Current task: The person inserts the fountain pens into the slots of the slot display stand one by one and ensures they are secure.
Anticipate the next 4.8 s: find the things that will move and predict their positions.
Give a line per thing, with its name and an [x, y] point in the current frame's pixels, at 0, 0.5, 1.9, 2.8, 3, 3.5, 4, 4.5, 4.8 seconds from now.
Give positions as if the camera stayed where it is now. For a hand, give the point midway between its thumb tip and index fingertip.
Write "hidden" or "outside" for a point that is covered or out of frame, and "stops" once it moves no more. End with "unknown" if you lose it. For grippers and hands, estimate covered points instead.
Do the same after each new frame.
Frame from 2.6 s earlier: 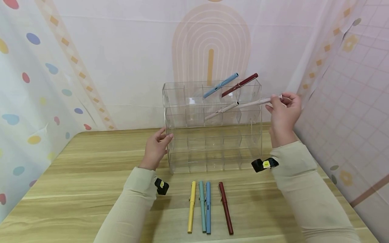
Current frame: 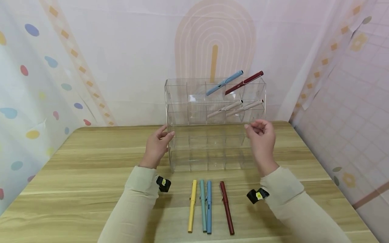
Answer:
dark red fountain pen: [227, 207] [227, 207] [227, 207] [230, 209] [231, 207] [231, 202] [228, 187] [227, 157] [231, 142]
right hand: [241, 124] [223, 148] [209, 182] [210, 187] [212, 186] [213, 180] [214, 162] [224, 136] [233, 125]

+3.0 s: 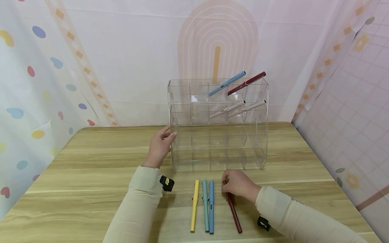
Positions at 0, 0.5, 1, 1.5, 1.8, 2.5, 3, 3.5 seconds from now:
dark red fountain pen: [233, 207] [233, 202] [230, 187] [229, 157] [234, 142] [237, 125] [235, 126] [231, 130]
right hand: [214, 187] [215, 180] [216, 162] [226, 136] [235, 125] [244, 117] [238, 121] [232, 124]

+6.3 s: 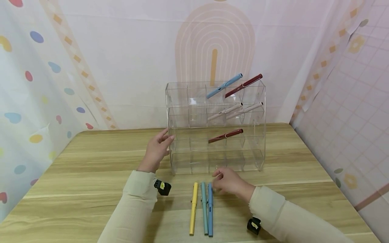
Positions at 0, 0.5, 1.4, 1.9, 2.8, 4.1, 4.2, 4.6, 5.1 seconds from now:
blue fountain pen: [210, 209] [211, 209] [217, 210] [220, 209] [221, 208] [233, 180] [233, 178] [242, 164] [256, 142]
right hand: [203, 181] [198, 186] [199, 189] [201, 189] [201, 188] [221, 156] [224, 154] [237, 142] [259, 125]

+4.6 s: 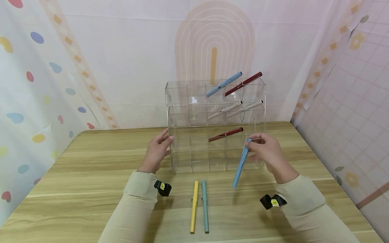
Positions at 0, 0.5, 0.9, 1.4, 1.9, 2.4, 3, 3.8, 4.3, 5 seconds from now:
blue fountain pen: [242, 163] [256, 141] [264, 130] [263, 124] [257, 126] [250, 130] [245, 133] stops
right hand: [237, 140] [259, 124] [270, 117] [269, 116] [262, 120] [253, 124] [248, 126] [247, 128] [237, 150] [211, 168]

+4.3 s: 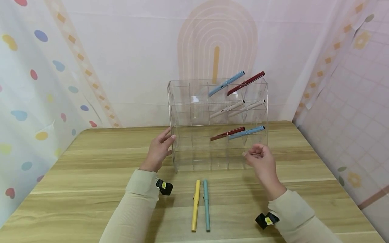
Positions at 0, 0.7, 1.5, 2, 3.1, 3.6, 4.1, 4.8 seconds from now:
mint green fountain pen: [207, 205] [207, 205] [207, 205] [207, 205] [207, 206] [211, 203] [214, 195] [223, 176]
right hand: [239, 150] [212, 167] [197, 179] [194, 183] [195, 186] [197, 182] [203, 171] [220, 155]

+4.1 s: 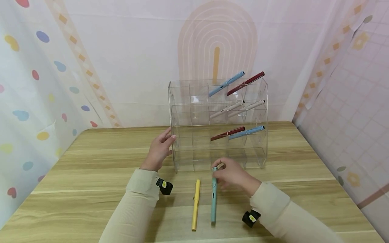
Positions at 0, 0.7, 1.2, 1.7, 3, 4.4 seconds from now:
mint green fountain pen: [215, 194] [223, 176] [232, 160] [239, 150] [231, 152] [228, 156]
right hand: [203, 170] [220, 155] [234, 144] [244, 140] [232, 148] [229, 153]

